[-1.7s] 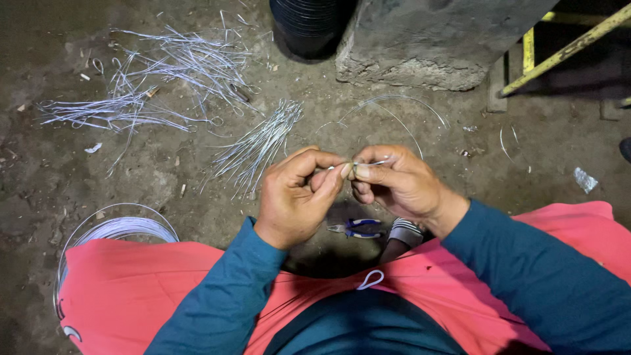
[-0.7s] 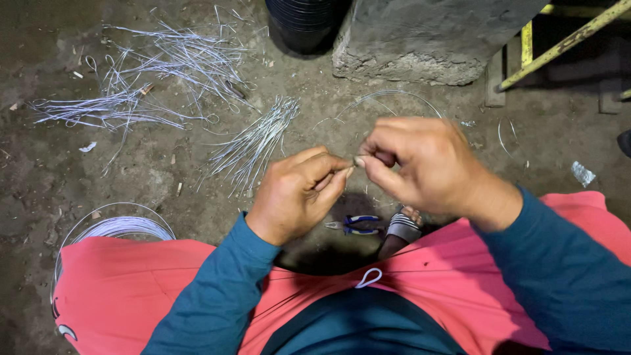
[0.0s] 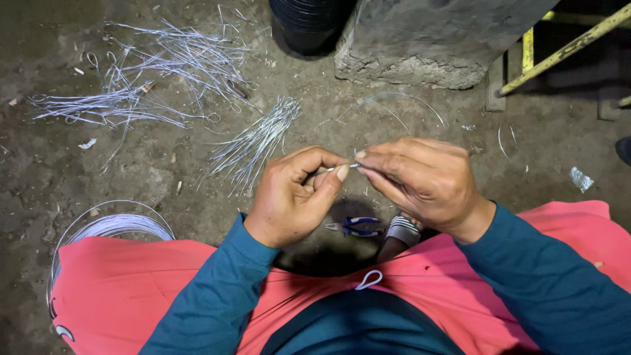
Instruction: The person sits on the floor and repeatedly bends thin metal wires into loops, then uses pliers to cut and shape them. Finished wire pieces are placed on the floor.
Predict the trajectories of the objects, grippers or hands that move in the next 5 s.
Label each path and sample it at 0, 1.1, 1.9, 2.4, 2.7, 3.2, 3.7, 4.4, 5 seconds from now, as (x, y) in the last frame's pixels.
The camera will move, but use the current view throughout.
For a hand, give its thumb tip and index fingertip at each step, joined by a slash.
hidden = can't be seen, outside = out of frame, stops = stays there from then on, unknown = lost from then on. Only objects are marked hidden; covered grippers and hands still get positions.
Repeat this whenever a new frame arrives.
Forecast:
looped bunch of wire strands: (353, 165) (349, 170) (365, 189) (355, 174) (357, 176) (373, 205) (366, 196) (348, 121) (327, 118)
left hand: (341, 173)/(342, 168) (346, 176)/(345, 178) (359, 197)/(352, 191) (343, 181)/(342, 176) (348, 184)/(347, 177) (356, 220)/(359, 210) (354, 209)/(356, 198) (336, 169)/(329, 149) (328, 162)/(333, 158)
right hand: (362, 171)/(364, 158) (360, 188)/(363, 164) (372, 184)/(372, 194) (374, 186)/(374, 167) (365, 180)/(369, 169) (382, 211)/(390, 214) (374, 203)/(377, 208) (370, 152)/(367, 152) (339, 174)/(344, 179)

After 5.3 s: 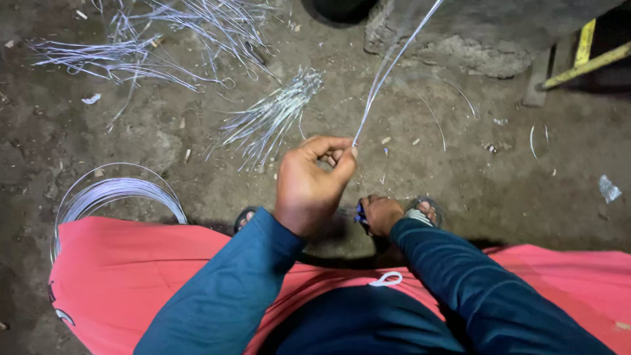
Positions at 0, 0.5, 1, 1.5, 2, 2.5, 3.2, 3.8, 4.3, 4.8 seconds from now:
blue-handled pliers: (360, 214) (344, 217) (317, 206) (391, 244) (394, 228) (394, 233) (391, 245) (394, 247) (406, 252) (424, 248)
looped bunch of wire strands: (380, 84) (377, 66) (365, 55) (418, 76) (416, 78) (414, 76) (414, 74) (420, 77) (429, 86) (441, 102)
left hand: (353, 155)/(350, 145) (332, 145)/(329, 133) (324, 146)/(318, 136) (351, 156)/(350, 148) (350, 158)/(349, 146) (348, 154)/(349, 142) (348, 149)/(353, 150) (346, 149)/(354, 153) (347, 155)/(360, 158) (355, 167)/(366, 174)
right hand: (370, 232)/(367, 205) (358, 226)/(361, 207) (371, 181)/(382, 189) (383, 204)/(379, 186) (384, 201)/(395, 195) (383, 197)/(388, 182) (380, 202)/(376, 179) (381, 199)/(384, 183) (384, 198)/(385, 181) (387, 202)/(392, 183)

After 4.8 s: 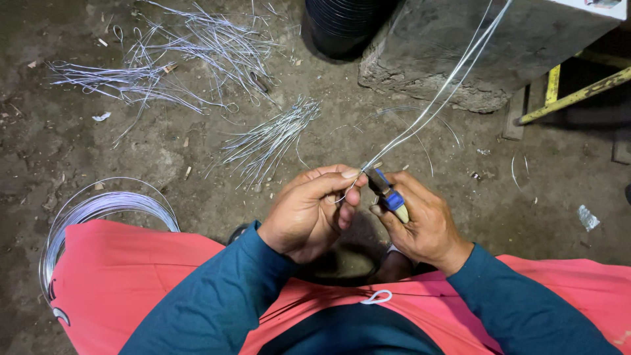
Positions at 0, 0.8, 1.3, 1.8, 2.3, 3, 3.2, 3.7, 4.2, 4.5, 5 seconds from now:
blue-handled pliers: (388, 195) (382, 193) (380, 191) (388, 176) (405, 162) (402, 165) (405, 166) (393, 183) (372, 202) (414, 150) (432, 140)
looped bunch of wire strands: (419, 120) (399, 124) (392, 120) (376, 103) (396, 108) (368, 117) (349, 119) (310, 142) (297, 170) (336, 125) (377, 172)
left hand: (347, 176)/(357, 182) (345, 171)/(343, 164) (346, 166)/(353, 169) (339, 161)/(347, 160) (366, 180)/(373, 177) (365, 180)/(374, 174) (360, 181)/(371, 179) (284, 115)/(294, 109) (236, 91)/(246, 84) (328, 141)/(332, 137) (371, 182)/(374, 174)
right hand: (377, 209)/(381, 192) (373, 209)/(374, 186) (373, 208)/(379, 196) (382, 198)/(381, 199) (374, 196)/(398, 200) (380, 203)/(411, 207) (384, 206)/(409, 209) (379, 220)/(402, 218) (363, 229)/(381, 232) (387, 178)/(393, 177) (395, 164)/(421, 175)

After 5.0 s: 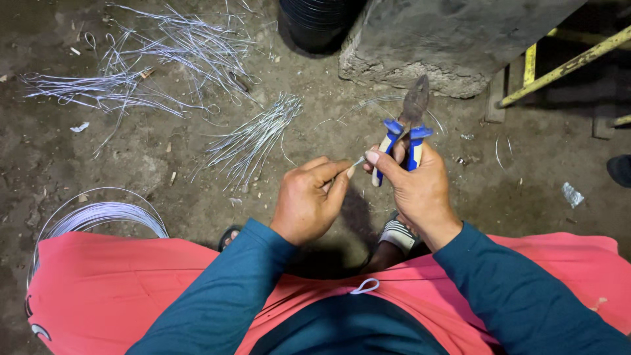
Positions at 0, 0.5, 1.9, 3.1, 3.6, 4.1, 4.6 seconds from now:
blue-handled pliers: (406, 127) (408, 128) (364, 177) (344, 216) (352, 209) (366, 216) (366, 216)
looped bunch of wire strands: (357, 164) (358, 166) (336, 147) hidden (223, 50) stops
single curved wire strand: (405, 134) (405, 134) (405, 134) (405, 134) (405, 134) (410, 132) (407, 148)
left hand: (349, 174)/(351, 165) (352, 176)/(355, 172) (328, 157)/(331, 158) (175, 95)/(169, 90) (267, 163)/(271, 150) (279, 151)/(276, 141) (285, 138)/(280, 131)
right hand: (372, 154)/(398, 163) (373, 157)/(399, 165) (364, 193)/(373, 193) (356, 229)/(366, 226) (360, 221)/(363, 220) (419, 156)/(424, 159) (416, 163)/(417, 163)

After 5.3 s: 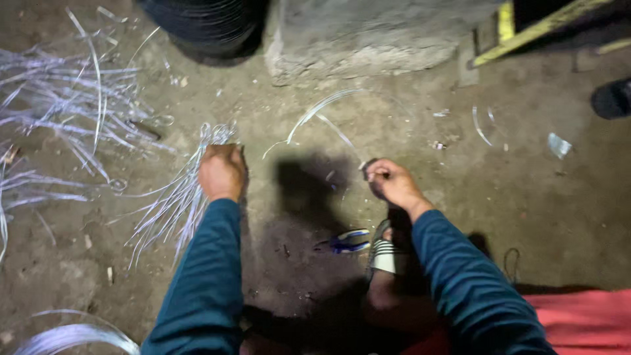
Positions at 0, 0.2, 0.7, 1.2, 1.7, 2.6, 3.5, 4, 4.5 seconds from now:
looped wire piece: (219, 148) (221, 148) (209, 172) (254, 254) (341, 271) (385, 247) (394, 200) (380, 188) (375, 192)
single curved wire strand: (340, 133) (329, 135) (340, 165) (323, 288) (370, 330) (403, 300) (403, 236) (385, 218) (381, 224)
left hand: (237, 148)/(234, 147) (229, 146)/(226, 143) (203, 163)/(198, 156) (238, 227)/(230, 218) (346, 296)/(342, 289) (379, 261)/(394, 245) (370, 262)/(390, 248) (363, 260)/(383, 248) (356, 263)/(376, 251)
right hand: (371, 173)/(368, 170) (366, 171)/(359, 167) (370, 165)/(365, 160) (339, 241)/(332, 229) (349, 248)/(343, 242) (399, 222)/(396, 218) (467, 84)/(483, 75) (450, 58)/(456, 55) (436, 66)/(441, 69)

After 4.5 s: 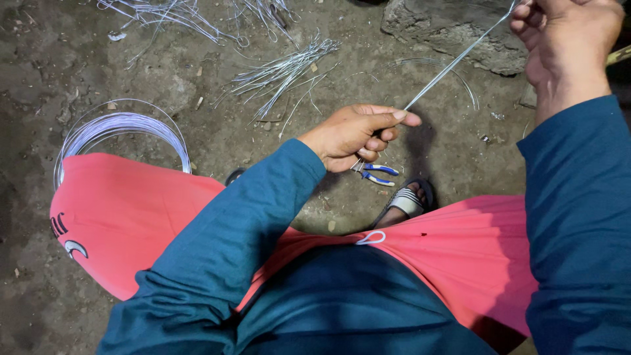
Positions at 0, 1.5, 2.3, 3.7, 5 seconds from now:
looped wire piece: (439, 76) (446, 69) (394, 101) (390, 107) (384, 102)
single curved wire strand: (439, 76) (446, 69) (394, 101) (390, 107) (384, 102)
left hand: (399, 115)/(416, 124) (356, 126)/(365, 139) (391, 108)/(393, 87) (383, 114)/(385, 107) (379, 111)/(381, 106)
right hand: outside (535, 22)/(522, 28) (404, 96)/(398, 106) (447, 103)/(420, 106) (393, 126)/(395, 115)

